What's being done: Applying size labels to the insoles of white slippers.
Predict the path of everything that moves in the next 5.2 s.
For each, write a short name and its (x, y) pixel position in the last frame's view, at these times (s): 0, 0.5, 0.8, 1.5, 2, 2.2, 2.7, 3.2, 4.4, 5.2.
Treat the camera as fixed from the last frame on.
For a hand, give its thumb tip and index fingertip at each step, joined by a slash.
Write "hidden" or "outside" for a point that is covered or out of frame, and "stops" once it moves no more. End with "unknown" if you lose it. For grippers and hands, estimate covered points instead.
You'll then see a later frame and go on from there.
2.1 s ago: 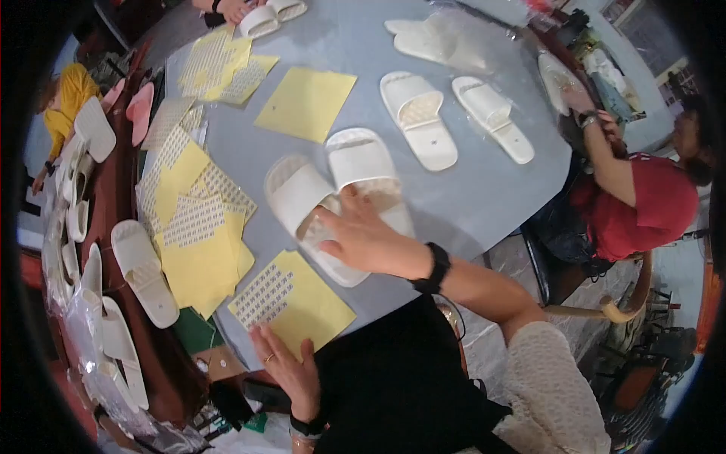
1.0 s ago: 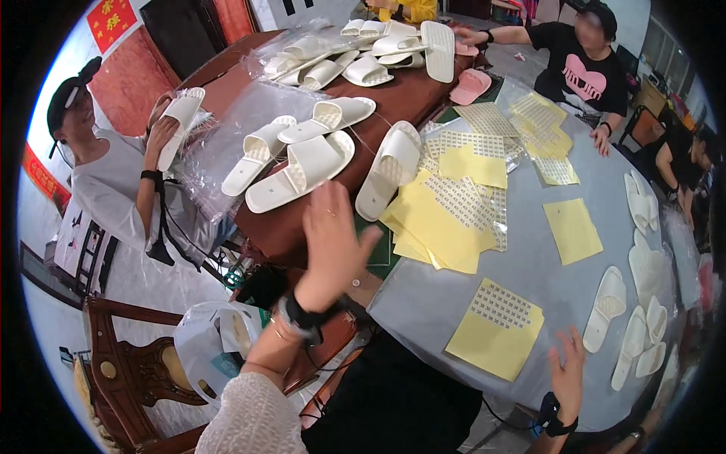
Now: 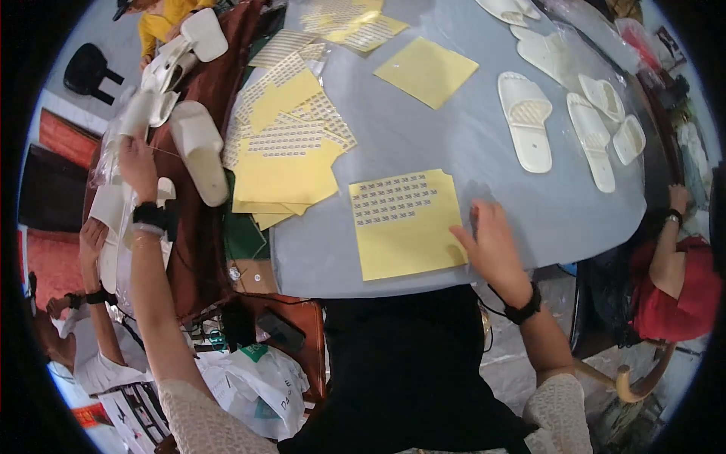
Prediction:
white slipper: (134, 125) (160, 72) (404, 77) (461, 145) (391, 170) (392, 166) (391, 197) stops
white slipper: (168, 212) (290, 126) (454, 206) (450, 211) (462, 218) (460, 196) stops
yellow size 38 label sheet: (408, 224) (460, 214) (533, 211) (570, 229) (472, 142) (489, 131) (477, 128) (369, 256) (289, 156) (286, 152)
yellow size 37 label sheet: hidden hidden hidden hidden hidden hidden hidden (271, 172) (296, 35) (367, 269)
left hand: (140, 130)/(135, 135) (137, 86)/(145, 79) (385, 112)/(385, 99) (450, 197)/(465, 163) (446, 188)/(442, 170) (417, 210)/(407, 174) (397, 276)/(386, 231) (327, 276)/(337, 263) (241, 159)/(230, 154) (326, 260)/(338, 254)
right hand: (456, 232)/(472, 206) (496, 223)/(501, 216) (559, 238)/(557, 228) (544, 266)/(525, 258) (513, 162)/(497, 152) (533, 157)/(517, 149) (526, 144)/(507, 137) (402, 242)/(407, 241) (385, 23)/(389, 22) (417, 214)/(417, 199)

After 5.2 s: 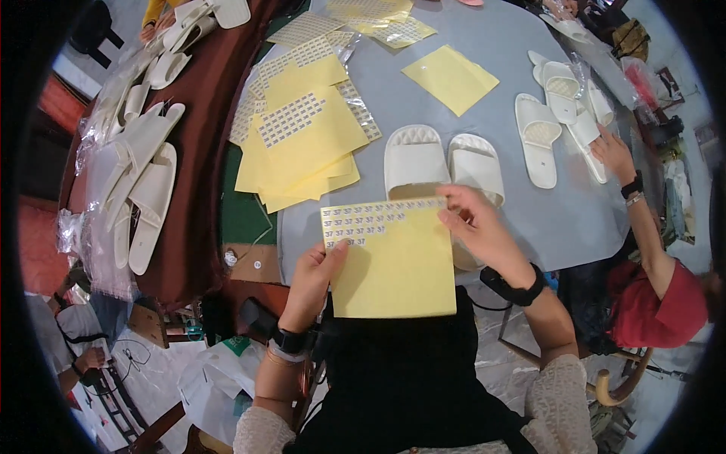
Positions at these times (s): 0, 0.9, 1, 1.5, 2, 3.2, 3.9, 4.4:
yellow size 37 label sheet: (389, 258) (351, 244) (353, 244) (337, 253) (276, 248) (333, 242) (348, 237) (367, 205)
left hand: (343, 247)/(353, 242) (334, 275)/(320, 257) (335, 276)/(324, 259) (298, 279)/(291, 263) (239, 279)/(233, 265) (290, 268)/(299, 255) (299, 285)/(305, 272) (313, 257)/(326, 244)
right hand: (441, 209)/(440, 196) (350, 269)/(357, 258) (352, 269)/(360, 260) (349, 293)/(356, 283) (428, 239)/(432, 237) (327, 272)/(326, 262) (325, 277)/(330, 265) (339, 259)/(365, 240)

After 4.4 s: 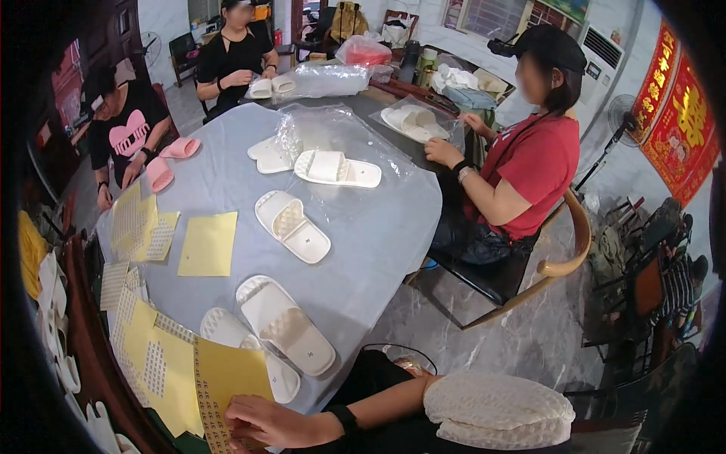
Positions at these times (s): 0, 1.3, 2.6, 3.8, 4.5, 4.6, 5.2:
white slipper: (246, 350) (246, 350) (246, 350) (323, 166) (337, 183) stops
white slipper: (285, 325) (285, 325) (285, 325) (325, 140) hidden hidden hidden
yellow size 37 label sheet: (233, 392) (236, 391) (232, 427) (210, 368) (218, 390) stops
left hand: (235, 447)/(236, 433) (239, 444)/(234, 434) outside (183, 402)/(184, 394) unknown
right hand: (239, 441)/(233, 423) (245, 426)/(239, 418) (322, 348)/(318, 337) (342, 154)/(340, 139) (292, 259)/(282, 238) (291, 262)/(280, 241) (313, 287)/(298, 270)

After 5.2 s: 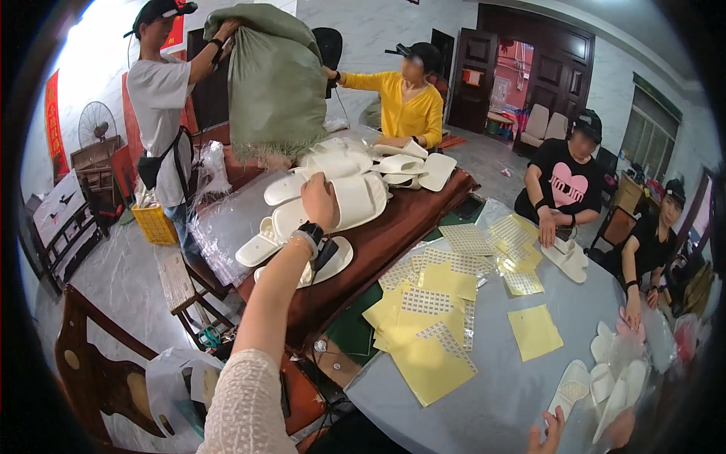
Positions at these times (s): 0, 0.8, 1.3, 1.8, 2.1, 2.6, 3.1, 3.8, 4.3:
white slipper: (335, 207) (493, 394) (476, 394) stops
white slipper: (320, 176) (526, 427) (518, 431) (515, 409) (510, 402) stops
yellow size 37 label sheet: (433, 363) (433, 363) (433, 363) (422, 361) (407, 340) (420, 353) (426, 346) stops
left hand: (330, 189)/(328, 185) (496, 423)/(497, 410) (404, 369)/(402, 346) (396, 359)/(387, 337) (383, 348)/(370, 329) (402, 396)/(402, 366) (390, 388)/(405, 375) (399, 396)/(403, 372) (392, 387)/(399, 364)
right hand: (538, 429)/(549, 414) outside/(550, 439) outside/(532, 447) (497, 446)/(520, 420) (450, 449)/(454, 428) (547, 331)/(545, 325) (425, 307)/(428, 294) (430, 301)/(436, 302) (424, 308)/(435, 298)

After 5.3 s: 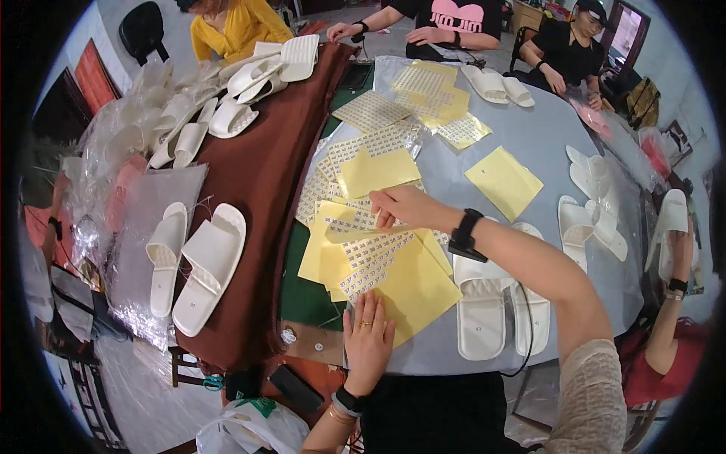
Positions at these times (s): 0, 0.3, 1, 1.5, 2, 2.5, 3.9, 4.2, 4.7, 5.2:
yellow size 41 label sheet: (365, 227) (360, 221) (335, 185) (402, 255) (398, 309) stops
left hand: (392, 323)/(379, 299) (389, 323)/(378, 300) (388, 320)/(377, 299) (338, 327)/(320, 307) (380, 342)/(380, 324) (379, 341)/(373, 317) (474, 368)/(481, 346) (468, 368)/(476, 346) (468, 365)/(473, 349) (434, 376)/(436, 350)
right hand: (375, 208)/(380, 217) (365, 212)/(375, 210) (360, 178)/(361, 178) (412, 192)/(410, 187) (409, 286)/(406, 285) (403, 334)/(402, 331) (492, 328)/(486, 325) (486, 328)/(480, 324) (481, 327)/(481, 321) (439, 336)/(437, 329)

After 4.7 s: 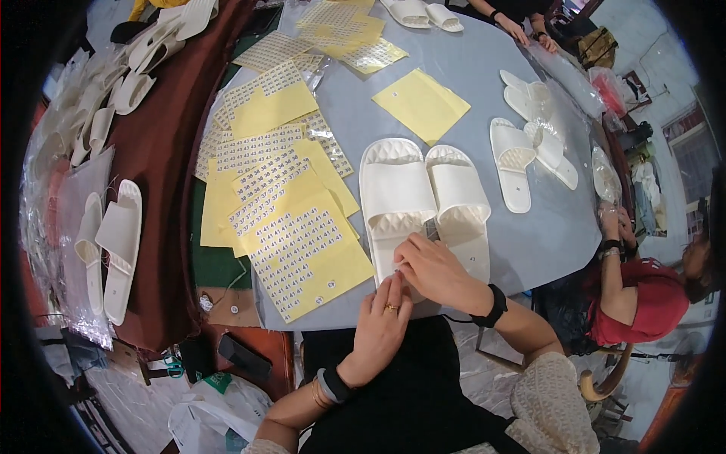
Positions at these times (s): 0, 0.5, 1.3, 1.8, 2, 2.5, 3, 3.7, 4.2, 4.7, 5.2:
white slipper: (397, 213) (397, 213) (397, 213) (397, 213) (397, 213) (397, 213) (397, 213) (559, 138) (553, 147) stops
white slipper: (458, 211) (458, 211) (458, 211) (458, 211) (458, 211) (458, 211) (458, 213) (587, 160) (576, 192) stops
left hand: (400, 312)/(401, 294) (363, 328)/(357, 299) (345, 320)/(317, 285) (331, 319)/(307, 283) (360, 319)/(345, 283) (401, 336)/(412, 300) (381, 340)/(395, 314) (338, 310)/(333, 281) (344, 295)/(334, 267) (338, 295)/(326, 276) (312, 302)/(312, 289)
right hand: (405, 268)/(404, 261) (355, 283)/(350, 275) (323, 277)/(322, 269) (414, 264)/(418, 256) (482, 258)/(484, 255) (479, 253)/(484, 242) (442, 262)/(442, 240) (553, 144)/(566, 135) outside outside (343, 286)/(337, 276)

